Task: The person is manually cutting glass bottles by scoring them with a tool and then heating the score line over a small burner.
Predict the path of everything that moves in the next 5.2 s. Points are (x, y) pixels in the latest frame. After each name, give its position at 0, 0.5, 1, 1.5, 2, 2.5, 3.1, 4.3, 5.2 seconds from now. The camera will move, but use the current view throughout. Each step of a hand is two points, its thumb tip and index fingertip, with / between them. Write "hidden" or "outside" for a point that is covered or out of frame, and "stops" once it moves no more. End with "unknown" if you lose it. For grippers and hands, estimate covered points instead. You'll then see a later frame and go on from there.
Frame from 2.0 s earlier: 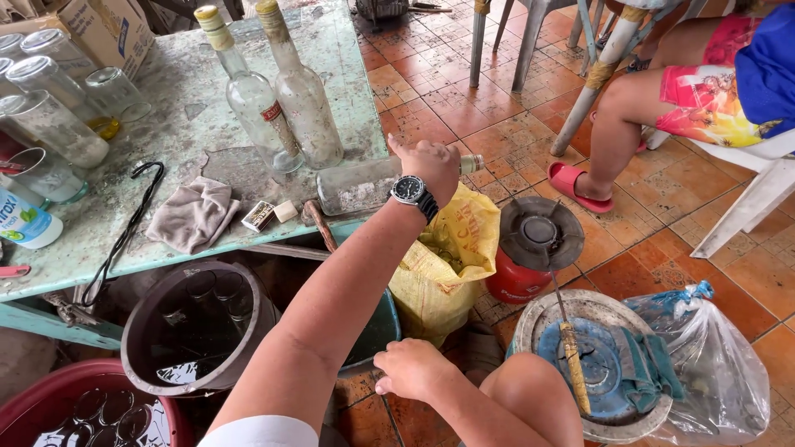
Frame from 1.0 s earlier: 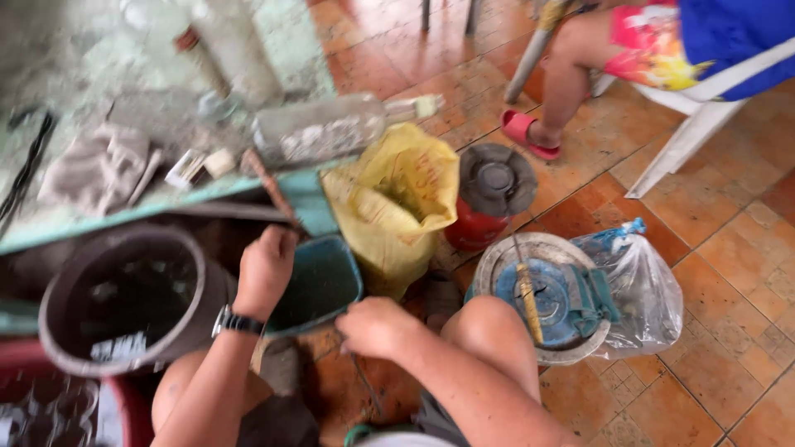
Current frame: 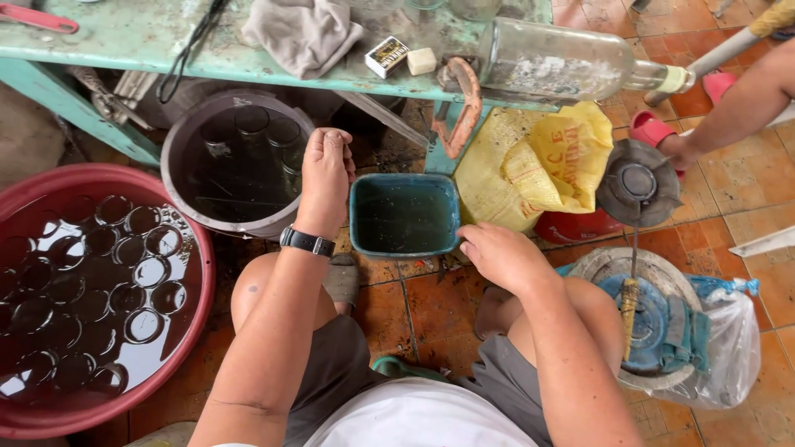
black wire hook: (196, 40) (196, 40) (196, 40) (196, 40) (196, 40) (217, 1) outside (395, 191) (414, 213)
left hand: (332, 135)/(349, 141) (344, 135)/(358, 145) (330, 131)/(347, 148) (183, 161)/(225, 174) (164, 109)/(167, 117) (170, 64)/(172, 76) (283, 143)/(300, 144) (227, 140)/(234, 125) (204, 109)/(221, 103)
right hand: (461, 245)/(466, 246) (463, 257)/(465, 253) (473, 262)/(475, 261) (466, 275)/(463, 270) (466, 295)/(464, 286) (467, 288)/(466, 276) (445, 255)/(438, 228) (445, 257)/(446, 259) (453, 243)/(440, 235)

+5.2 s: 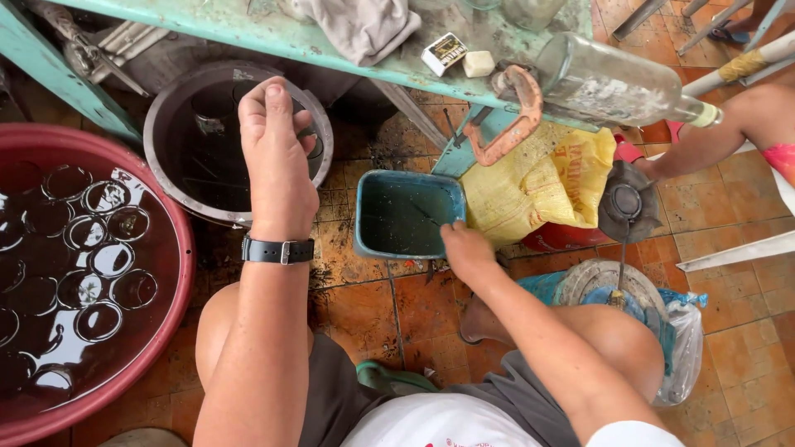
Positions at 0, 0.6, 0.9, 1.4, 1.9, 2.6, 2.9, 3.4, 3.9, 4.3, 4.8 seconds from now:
black wire hook: (425, 215) hidden hidden hidden hidden hidden hidden hidden hidden (408, 242) (413, 234)
left hand: (270, 91)/(281, 85) (272, 89)/(283, 83) (276, 90)/(286, 83) (284, 92)/(294, 84) (289, 92)/(298, 84) (293, 89)/(304, 83) (290, 92)/(301, 83) (291, 95)/(301, 87) (292, 92)/(303, 85) (292, 92)/(304, 86) (299, 95)/(309, 87)
right hand: (465, 249)/(452, 239) (450, 237)/(433, 233) (448, 234)/(435, 232) (434, 234)/(436, 245) (430, 233)/(426, 240) (428, 237)/(410, 239) (441, 238)/(433, 242) (449, 242)/(445, 251) (427, 237)/(425, 246) (417, 234)/(412, 243) (436, 230)/(429, 237)

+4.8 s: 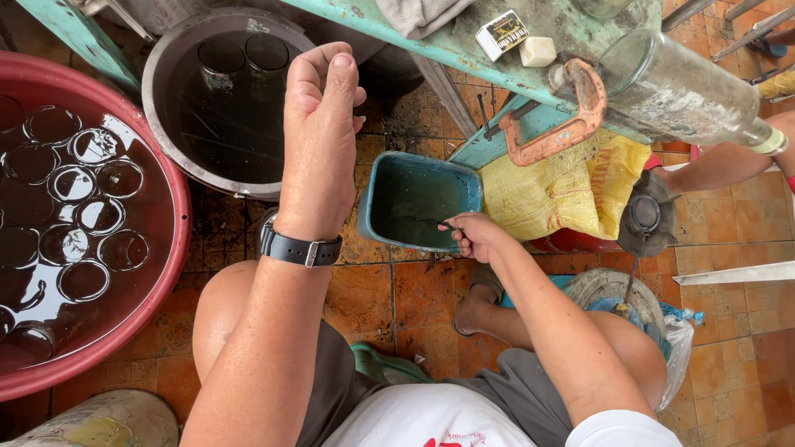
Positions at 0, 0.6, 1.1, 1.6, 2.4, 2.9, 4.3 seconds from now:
black wire hook: (425, 221) (427, 221) (439, 229) (431, 230) (420, 232) (432, 232) (434, 229)
left hand: (342, 62)/(350, 52) (349, 62)/(357, 55) (344, 59)/(354, 50) (349, 62)/(358, 54) (354, 64)/(363, 58) (358, 66)/(366, 58) (363, 71)/(368, 63)
right hand: (450, 220)/(441, 226) (453, 230)/(450, 244) (456, 234)/(459, 245) (449, 229)/(444, 235) (429, 223)/(424, 232) (455, 235)/(445, 238) (448, 225)/(442, 227)

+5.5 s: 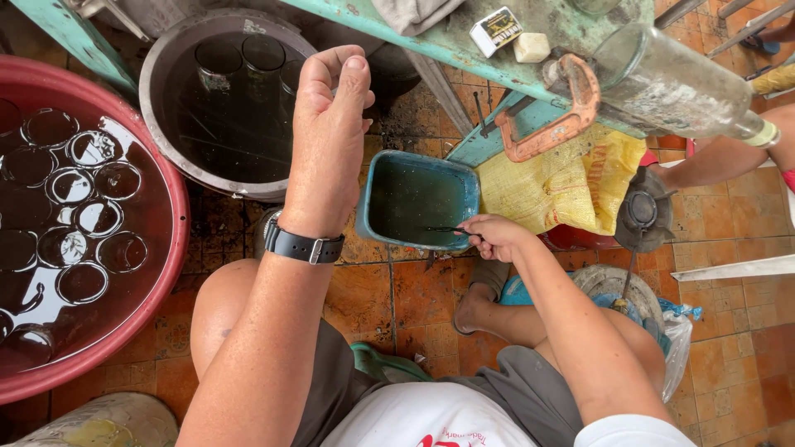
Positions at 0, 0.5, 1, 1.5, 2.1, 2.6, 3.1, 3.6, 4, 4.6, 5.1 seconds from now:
black wire hook: (437, 230) (443, 237) (465, 250) (490, 269) (549, 283) (615, 267) (640, 230) (622, 193) (662, 233) (638, 163) outside
cut-off glass bottle top: hidden (395, 191) (419, 192) (457, 201) (539, 196) (625, 178) (627, 178) hidden hidden hidden hidden
left hand: (356, 65)/(364, 55) (366, 64)/(371, 57) (353, 77)/(352, 70) (355, 82)/(351, 77) (352, 85)/(353, 88) (356, 88)/(355, 89) (366, 92)/(366, 89) (361, 90)/(359, 88) (370, 94)/(366, 86) (365, 90)/(359, 83) (351, 67)/(349, 58)
right hand: (466, 227)/(457, 231) (478, 252)/(465, 249) (503, 280)/(492, 270) (526, 313)/(515, 297) (573, 341)/(559, 327) (625, 328)/(614, 310) (657, 275)/(650, 261) (625, 243)/(624, 221) (677, 312)/(666, 285) (673, 290)/(663, 247) (420, 28)/outside

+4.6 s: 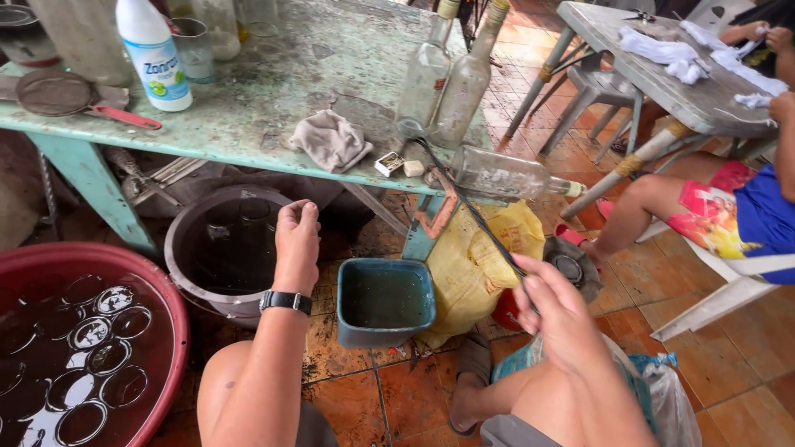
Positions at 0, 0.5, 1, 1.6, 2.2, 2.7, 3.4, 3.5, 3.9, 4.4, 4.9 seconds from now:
black wire hook: (470, 209) (287, 119) (269, 130) stops
grey cloth rag: (330, 139) (330, 139) (330, 139) (312, 114) (409, 280) (444, 273) (458, 268) (453, 271) (422, 261) (330, 119) (331, 140)
left hand: (311, 205)/(310, 204) (300, 193)/(301, 191) (262, 185)/(268, 186) (284, 188)/(287, 184) (402, 246)/(412, 259) (458, 280)/(455, 253) (481, 283)/(467, 255) (481, 279)/(467, 249) (427, 242)/(428, 244) (346, 91)/(312, 72) (370, 216)/(374, 214)
right hand: (531, 283)/(515, 258) (333, 166)/(330, 151) (273, 143)/(279, 133) (327, 133)/(334, 128) (414, 266)/(392, 268) (456, 264)/(434, 265) (481, 252)/(464, 257) (479, 255)/(455, 257) (463, 263)/(428, 260) (439, 277)/(424, 270) (442, 279)/(434, 287)

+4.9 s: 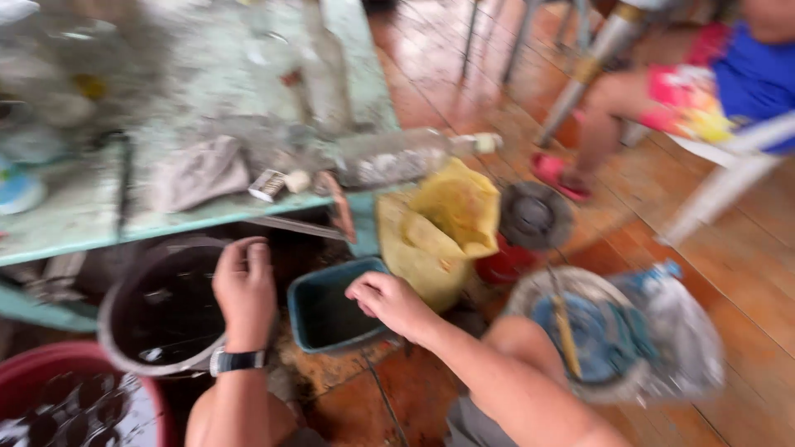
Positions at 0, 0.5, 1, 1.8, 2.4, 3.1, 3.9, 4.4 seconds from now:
metal rod with wooden handle: (559, 307) (559, 307) (561, 309) (557, 300) (563, 232) (446, 286) (439, 285) (439, 286)
left hand: (258, 248)/(263, 243) (253, 241)/(257, 246) (269, 251)/(278, 260) (278, 272)/(280, 273) (296, 266)/(299, 261) (379, 175)/(368, 120) (379, 186)/(381, 132) (377, 180)/(380, 131)
right hand: (355, 289)/(350, 300) (561, 276)/(546, 271) (570, 328)/(581, 320) (558, 310)/(571, 316) (570, 257)/(561, 255) (458, 291)/(442, 317) (446, 291)/(442, 318) (447, 290)/(441, 318)

